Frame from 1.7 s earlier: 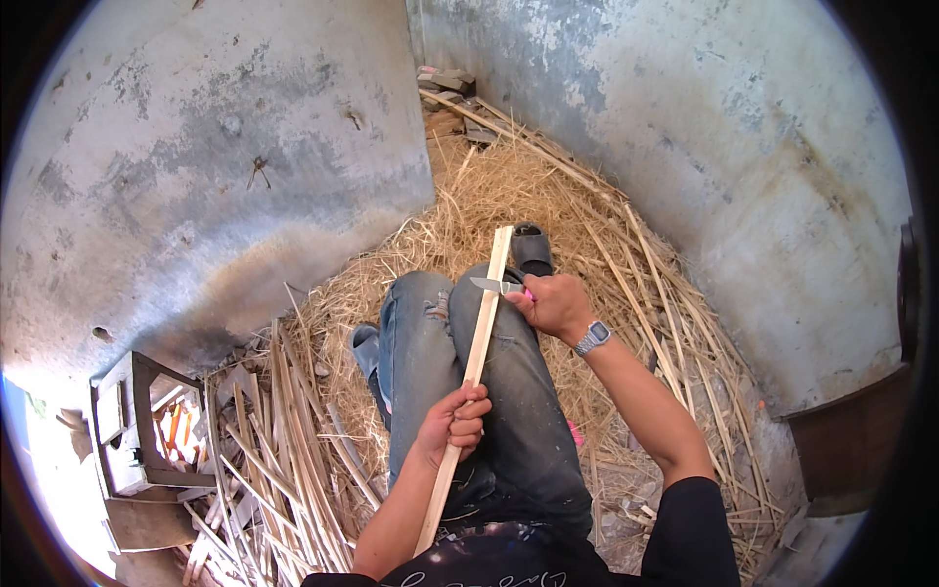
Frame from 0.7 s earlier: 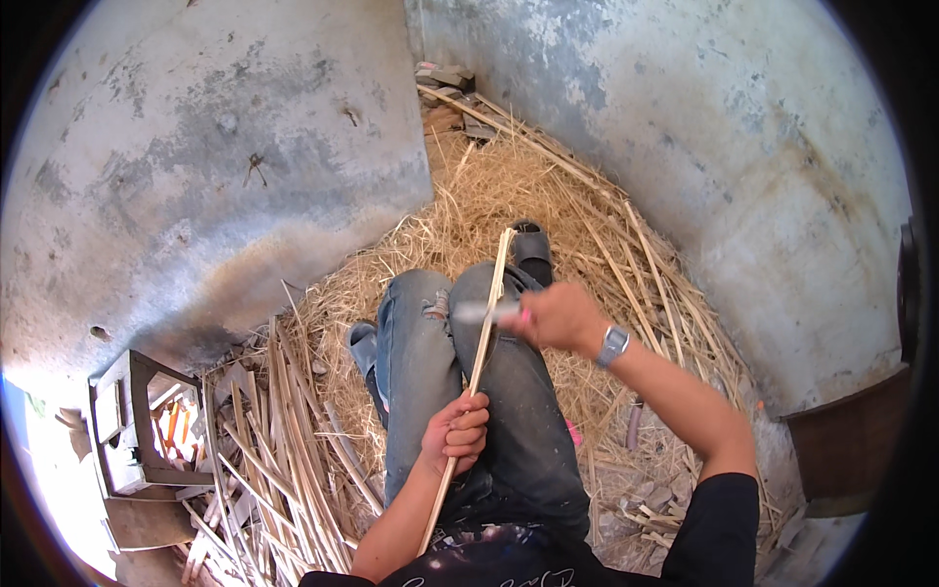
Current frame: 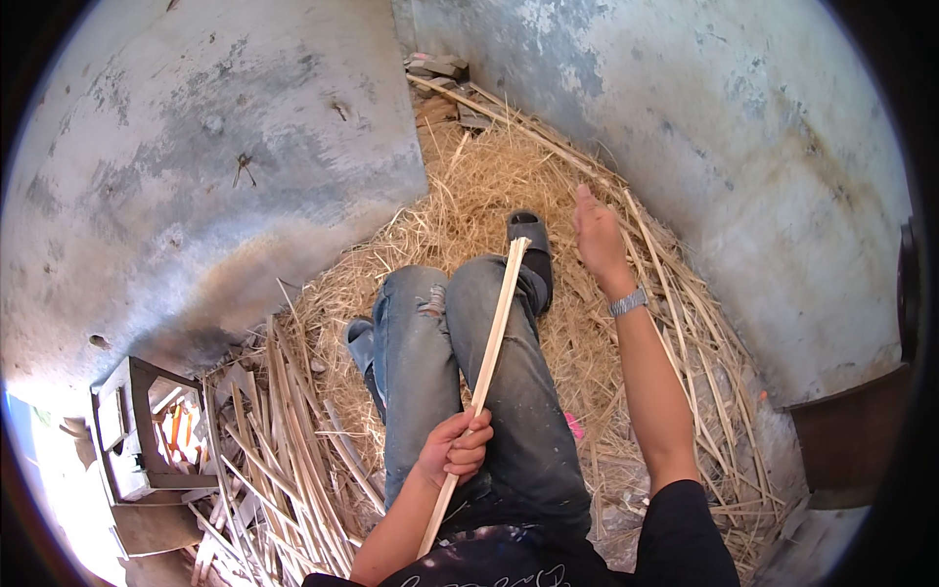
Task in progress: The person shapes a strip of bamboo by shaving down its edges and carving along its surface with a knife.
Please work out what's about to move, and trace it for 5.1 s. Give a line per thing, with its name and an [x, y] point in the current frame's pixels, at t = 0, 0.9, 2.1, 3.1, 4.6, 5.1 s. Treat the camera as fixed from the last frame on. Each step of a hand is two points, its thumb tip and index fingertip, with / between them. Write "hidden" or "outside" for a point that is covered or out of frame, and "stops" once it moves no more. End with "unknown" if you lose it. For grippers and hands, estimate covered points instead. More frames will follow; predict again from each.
knife with pink handle: [582, 198] [544, 260] [558, 236] [540, 282] [551, 260] [550, 272]
right hand: [582, 194]/[587, 241] [524, 292]/[559, 293] [551, 249]/[581, 268] [528, 300]/[566, 309] [555, 264]/[584, 283] [562, 267]/[563, 288]

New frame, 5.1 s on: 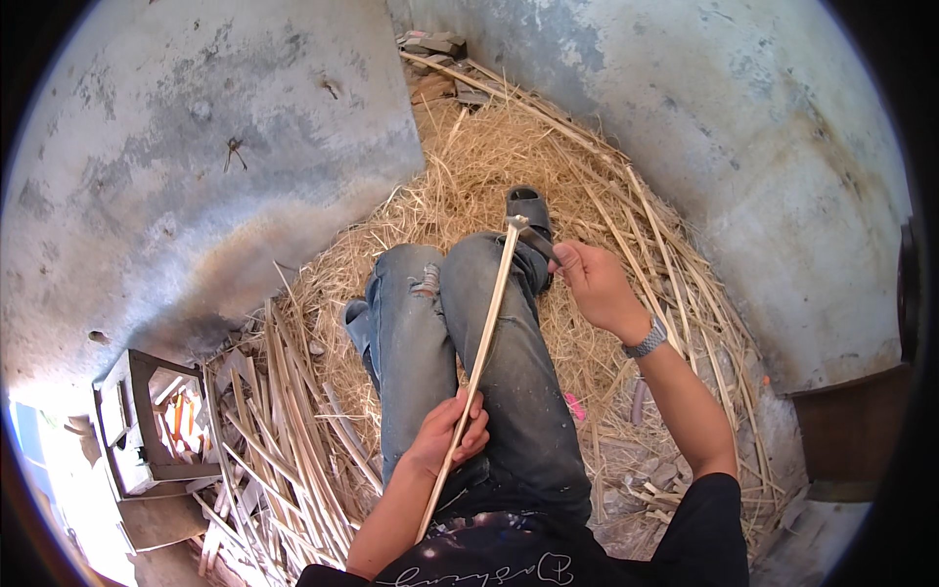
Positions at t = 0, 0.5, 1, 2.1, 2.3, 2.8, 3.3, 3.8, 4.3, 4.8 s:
long pale bamboo strip: [475, 379] [476, 378] [480, 382] [486, 377] [492, 361] [513, 342] [503, 349] stops
knife with pink handle: [549, 249] [517, 255] [519, 303] [535, 326] [543, 301] [569, 283] [615, 321] [567, 205] [529, 298] [519, 327]
left hand: [460, 387]/[477, 411] [461, 385]/[476, 410] [468, 391]/[480, 415] [478, 382]/[494, 399] [486, 361]/[498, 372] [496, 418]/[494, 399] [489, 415]/[486, 395] [488, 430]/[478, 391] [493, 428]/[487, 387] [490, 427]/[487, 386]
right hand: [561, 243]/[563, 266] [529, 252]/[536, 274] [533, 294]/[544, 310] [534, 342]/[538, 368] [514, 330]/[519, 326] [551, 293]/[557, 301] [602, 330]/[615, 330] [573, 218]/[576, 240] [540, 303]/[540, 321] [531, 324]/[545, 366]

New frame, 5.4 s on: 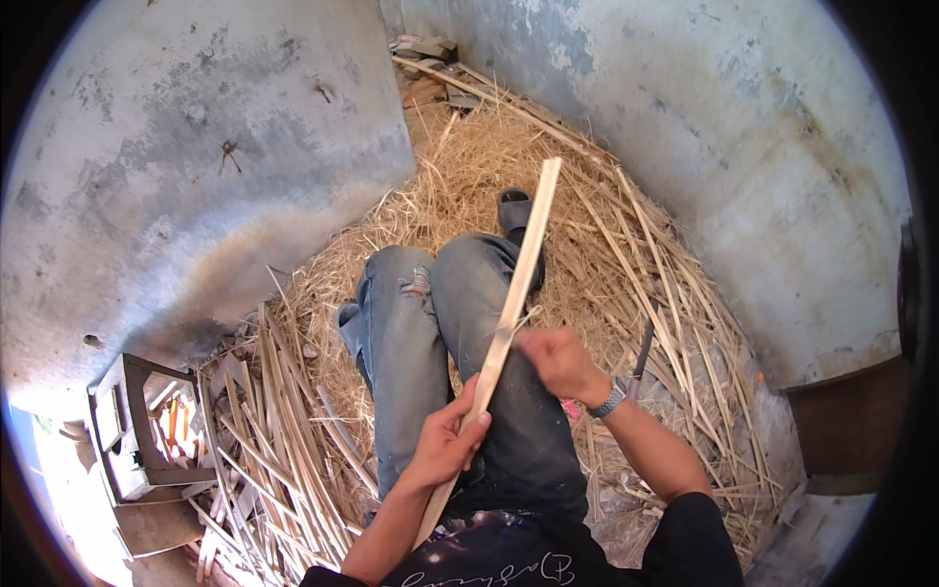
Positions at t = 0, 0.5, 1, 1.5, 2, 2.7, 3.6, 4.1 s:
long pale bamboo strip: [497, 352] [503, 345] [503, 345] [499, 341] [482, 362] [481, 367] [493, 350] [500, 351]
knife with pink handle: [516, 338] [515, 354] [541, 347] [656, 339] [507, 305] [517, 251] [498, 357] [531, 341]
left hand: [490, 415]/[480, 375] [492, 417]/[482, 375] [491, 415]/[473, 377] [487, 409]/[479, 372] [460, 425]/[470, 396] [457, 428]/[474, 405] [463, 403]/[488, 385] [485, 413]/[490, 382]
right hand: [522, 335]/[514, 344] [525, 343]/[544, 375] [514, 357]/[528, 372] [640, 350]/[655, 345] [521, 304]/[532, 324] [528, 248]/[541, 278] [506, 357]/[528, 385] [519, 365]/[532, 377]

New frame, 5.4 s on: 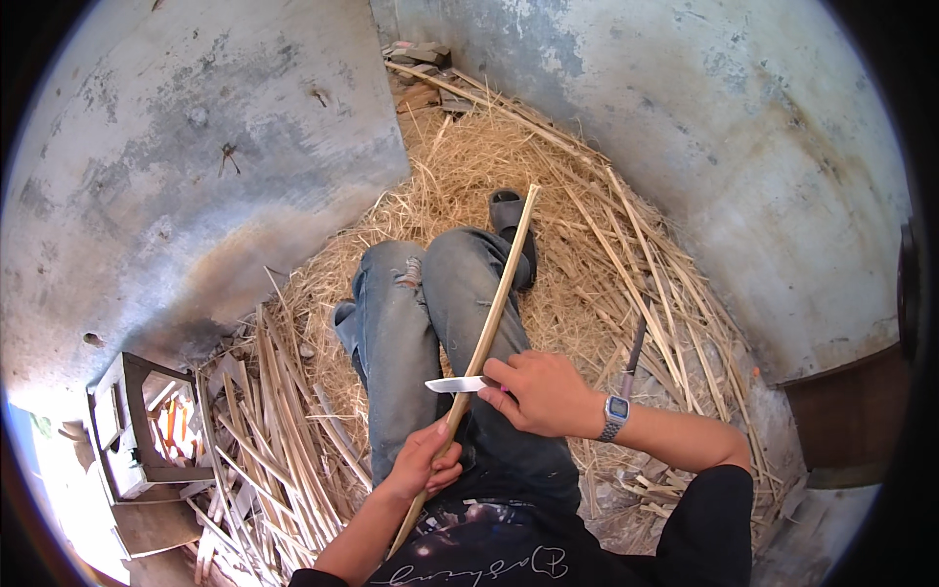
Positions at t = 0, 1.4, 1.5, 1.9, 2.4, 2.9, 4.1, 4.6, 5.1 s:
long pale bamboo strip: [477, 364] [463, 392] [468, 392] [475, 381] [476, 373] [468, 380] [479, 348] [472, 377] [490, 366]
knife with pink handle: [472, 384] [495, 321] [538, 255] [513, 302] [523, 270] [506, 275] [522, 262] [580, 217] [555, 298]
left hand: [443, 423]/[469, 408] [430, 457]/[444, 432] [438, 461]/[445, 433] [455, 454]/[448, 422] [452, 444]/[455, 413] [443, 449]/[446, 417] [465, 420]/[461, 389] [460, 439]/[445, 401] [464, 464]/[440, 421]
right hand: [487, 393]/[500, 378] [517, 314]/[533, 310] [535, 284]/[549, 281] [519, 322]/[534, 315] [529, 289]/[548, 287] [529, 268]/[550, 266] [521, 293]/[538, 292] [579, 226]/[583, 238] [562, 316]/[549, 331]

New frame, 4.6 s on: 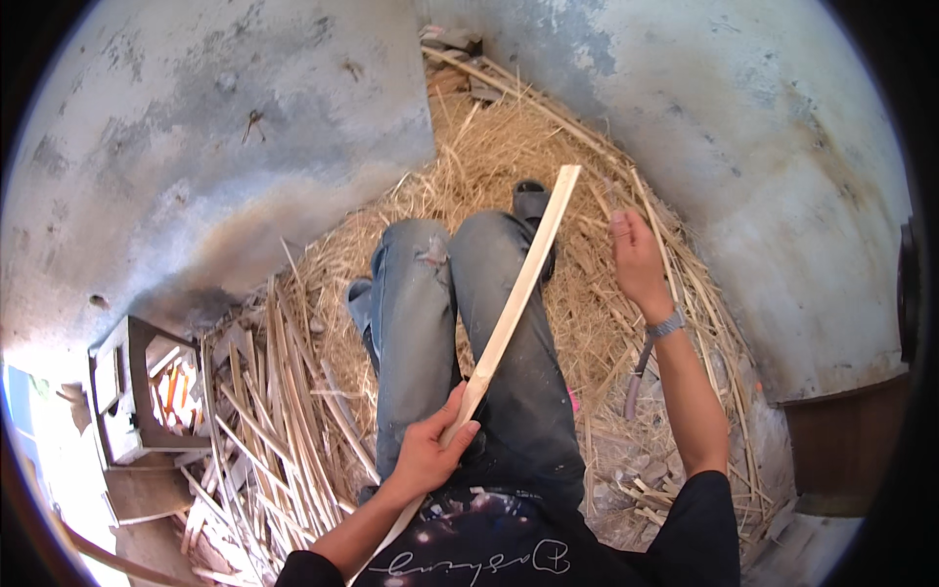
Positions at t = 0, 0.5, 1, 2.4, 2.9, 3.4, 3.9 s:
long pale bamboo strip: [489, 362] [508, 352] [519, 352] [450, 333] [454, 338] [452, 334] [447, 331]
knife with pink handle: [607, 213] [580, 289] [567, 300] [496, 264] [458, 324] [484, 326] [459, 392]
left hand: [471, 424]/[459, 385] [474, 450]/[453, 404] [479, 458]/[462, 413] [437, 374]/[428, 341] [440, 379]/[433, 353] [437, 383]/[428, 352] [440, 381]/[427, 348]
right hand: [606, 222]/[608, 234] [586, 308]/[572, 322] [543, 313]/[548, 306] [495, 280]/[502, 298] [474, 328]/[478, 338] [472, 334]/[481, 356] [458, 401]/[473, 399]

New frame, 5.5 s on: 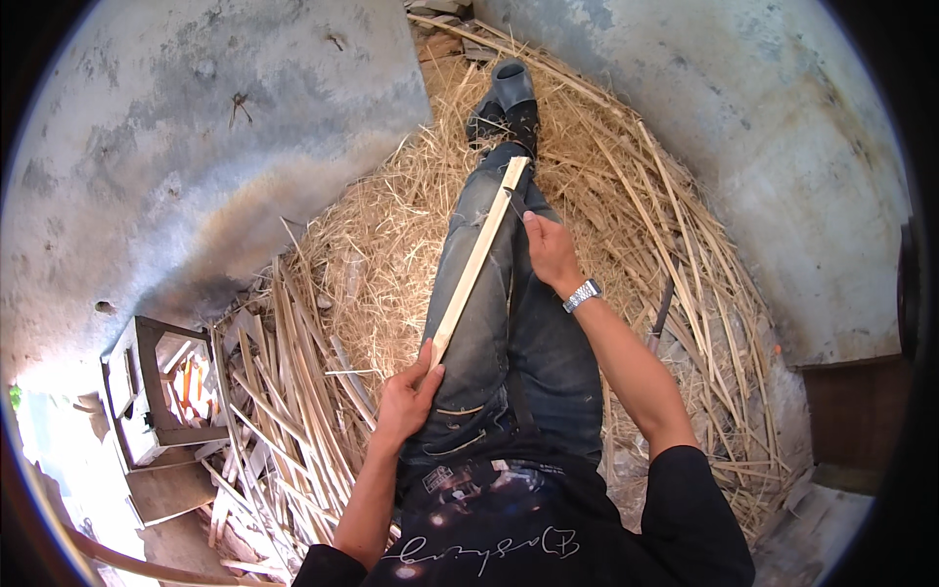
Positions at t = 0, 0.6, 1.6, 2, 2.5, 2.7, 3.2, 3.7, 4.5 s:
long pale bamboo strip: [448, 326] [450, 321] [443, 316] [445, 322] [451, 321] [450, 321] [455, 320] [455, 319] [430, 351]
knife with pink handle: [521, 210] [528, 180] [473, 243] [484, 240] [477, 277] [472, 300] [496, 281] [465, 335] [539, 200]
left hand: [438, 369]/[426, 346] [443, 362]/[432, 338] [428, 348]/[439, 335] [436, 353]/[441, 336] [443, 355]/[439, 335] [445, 354]/[442, 333] [456, 356]/[441, 325] [457, 352]/[446, 325] [431, 380]/[417, 347]
right hand: [525, 218]/[529, 237] [533, 189]/[540, 206] [489, 244]/[501, 259] [501, 242]/[512, 256] [488, 284]/[497, 299] [484, 304]/[491, 322] [478, 296]/[498, 301] [469, 352]/[485, 348] [550, 204]/[553, 226]

